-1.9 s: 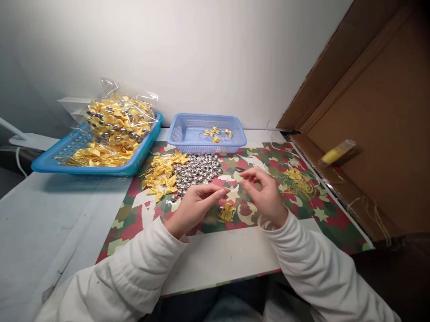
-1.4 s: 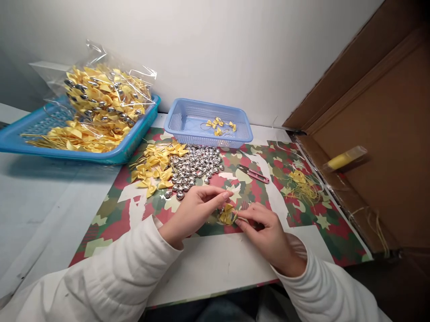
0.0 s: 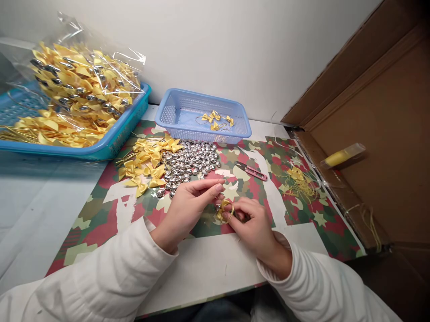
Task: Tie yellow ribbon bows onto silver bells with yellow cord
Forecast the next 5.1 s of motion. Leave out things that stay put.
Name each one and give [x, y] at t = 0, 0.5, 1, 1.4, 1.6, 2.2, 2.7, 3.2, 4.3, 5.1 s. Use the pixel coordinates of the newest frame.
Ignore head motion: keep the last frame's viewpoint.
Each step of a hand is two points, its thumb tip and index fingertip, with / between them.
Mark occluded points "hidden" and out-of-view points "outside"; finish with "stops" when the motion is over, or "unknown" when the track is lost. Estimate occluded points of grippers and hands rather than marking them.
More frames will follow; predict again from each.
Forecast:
left hand: [225, 187]/[225, 183] [226, 186]/[226, 183] [222, 185]/[225, 181] [219, 181]/[220, 175] [221, 183]/[222, 177] [217, 175]/[218, 171] [215, 200]/[214, 193] [221, 204]/[220, 206] [222, 204]/[221, 211] [220, 202]/[216, 209]
right hand: [226, 211]/[226, 217] [224, 212]/[225, 213] [224, 209]/[225, 213] [226, 211]/[225, 210] [224, 209]/[225, 212] [225, 207]/[225, 213] [226, 207]/[225, 212] [226, 207]/[226, 212] [228, 207]/[230, 214] [241, 198]/[238, 195]

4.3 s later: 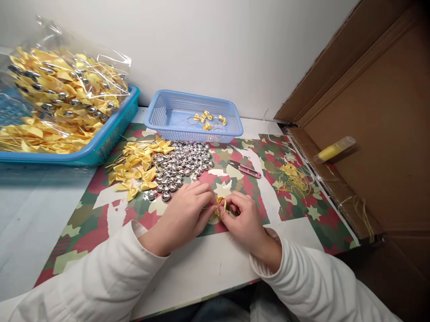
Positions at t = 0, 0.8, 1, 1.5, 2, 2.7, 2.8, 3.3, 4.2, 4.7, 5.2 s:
pink thread snips: [245, 169] [245, 169] [244, 169] [244, 177] [237, 196] [242, 183] [247, 181] [247, 181] [247, 181] [247, 181] [242, 181]
left hand: [215, 204]/[214, 211] [212, 202]/[209, 209] [212, 201]/[209, 209] [212, 197]/[209, 206] [212, 197]/[210, 205] [213, 193]/[212, 199] [214, 194]/[212, 199] [219, 203]/[218, 209] [218, 206]/[204, 222] [216, 201]/[200, 216] [213, 192]/[197, 208]
right hand: [221, 206]/[224, 213] [234, 197]/[231, 194] [250, 175]/[253, 167] [247, 178]/[248, 180] [233, 201]/[238, 200] [240, 188]/[239, 189] [236, 196]/[233, 198] [221, 206]/[224, 209] [223, 209]/[228, 214] [226, 201]/[228, 204] [240, 183]/[246, 182]

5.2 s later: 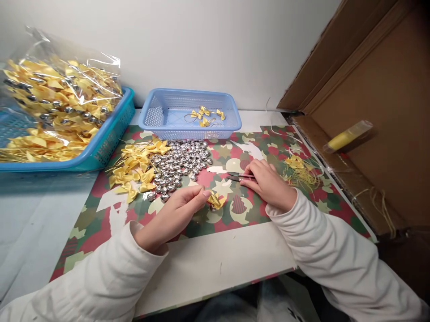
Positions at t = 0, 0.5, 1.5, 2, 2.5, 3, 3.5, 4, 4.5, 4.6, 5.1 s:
yellow ribbon bow with silver bell and cord loop: [216, 201] [215, 202] [218, 202] [217, 203] [218, 201] [216, 196] [226, 188] [219, 196] [220, 202] stops
pink thread snips: [242, 177] [233, 194] [242, 177] stops
left hand: [210, 191]/[195, 208] [212, 187]/[200, 204] [214, 190]/[209, 206] [212, 202]/[206, 209] [214, 198]/[208, 206] [212, 195]/[210, 198] [217, 205]/[212, 219] [216, 200]/[205, 220] [218, 207]/[206, 222] stops
right hand: [241, 179]/[247, 178] [234, 198]/[237, 196] [229, 197]/[232, 196] [223, 199]/[226, 205] [224, 197]/[226, 202] [233, 205]/[228, 203] [231, 184]/[233, 185] [228, 197]/[232, 202] [226, 202]/[226, 205] [226, 202]/[227, 208] [228, 205]/[238, 214]

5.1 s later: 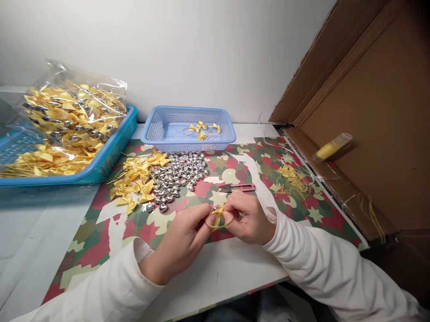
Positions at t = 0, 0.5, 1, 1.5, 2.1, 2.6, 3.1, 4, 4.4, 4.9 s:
pink thread snips: [237, 188] [237, 188] [234, 184] [228, 205] [230, 207] [231, 199] [233, 184] stops
left hand: [215, 215]/[204, 232] [212, 213]/[201, 231] [208, 212]/[197, 234] [207, 214]/[197, 234] [208, 216]/[200, 235] [208, 216]/[199, 236] [210, 218]/[200, 238] [216, 222]/[205, 241] stops
right hand: [224, 214]/[233, 223] [226, 206]/[227, 206] [237, 189]/[239, 192] [237, 206]/[239, 212] [235, 206]/[236, 214] [237, 199]/[237, 206] [234, 188]/[233, 183] [221, 218]/[222, 221] stops

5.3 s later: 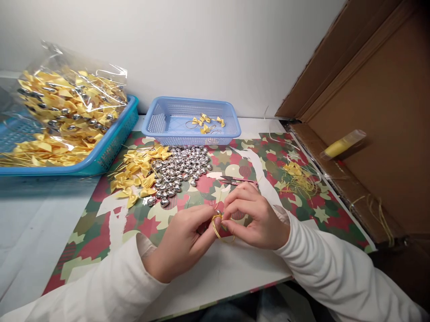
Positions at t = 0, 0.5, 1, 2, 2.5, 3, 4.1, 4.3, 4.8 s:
yellow ribbon bow with silver bell and cord loop: [219, 219] [220, 220] [218, 212] [222, 218] [220, 218] [221, 214] [219, 213] [221, 211] [204, 139]
left hand: [220, 218]/[208, 238] [220, 219]/[204, 238] [213, 207]/[210, 232] [218, 217]/[206, 235] [213, 218]/[215, 229] [220, 218]/[214, 233] [225, 219]/[214, 214] [222, 213]/[214, 212] [203, 140]/[202, 139]
right hand: [224, 219]/[226, 224] [229, 218]/[227, 220] [229, 213]/[228, 210] [230, 216]/[232, 225] [229, 214]/[229, 220] [228, 215]/[230, 225] [226, 214]/[224, 219] [233, 201]/[232, 205] [238, 187]/[237, 187]

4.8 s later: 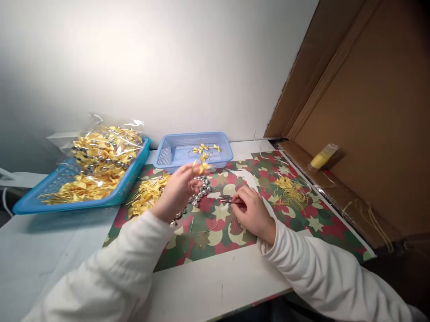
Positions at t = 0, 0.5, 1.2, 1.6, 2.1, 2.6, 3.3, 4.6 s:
yellow ribbon bow with silver bell and cord loop: [203, 166] [204, 152] stops
left hand: [202, 168]/[201, 167] [202, 202]/[199, 203] [215, 229]/[211, 228] [219, 225]/[218, 218] [219, 223]/[217, 235] [212, 212]/[214, 222] [220, 221]/[223, 226] [216, 217]/[215, 227]
right hand: [236, 204]/[234, 204] [228, 213]/[227, 214] [220, 212]/[221, 209] [220, 210]/[221, 212] [219, 219]/[215, 212] [221, 219]/[220, 223] [223, 216]/[220, 220] [216, 219]/[220, 222]

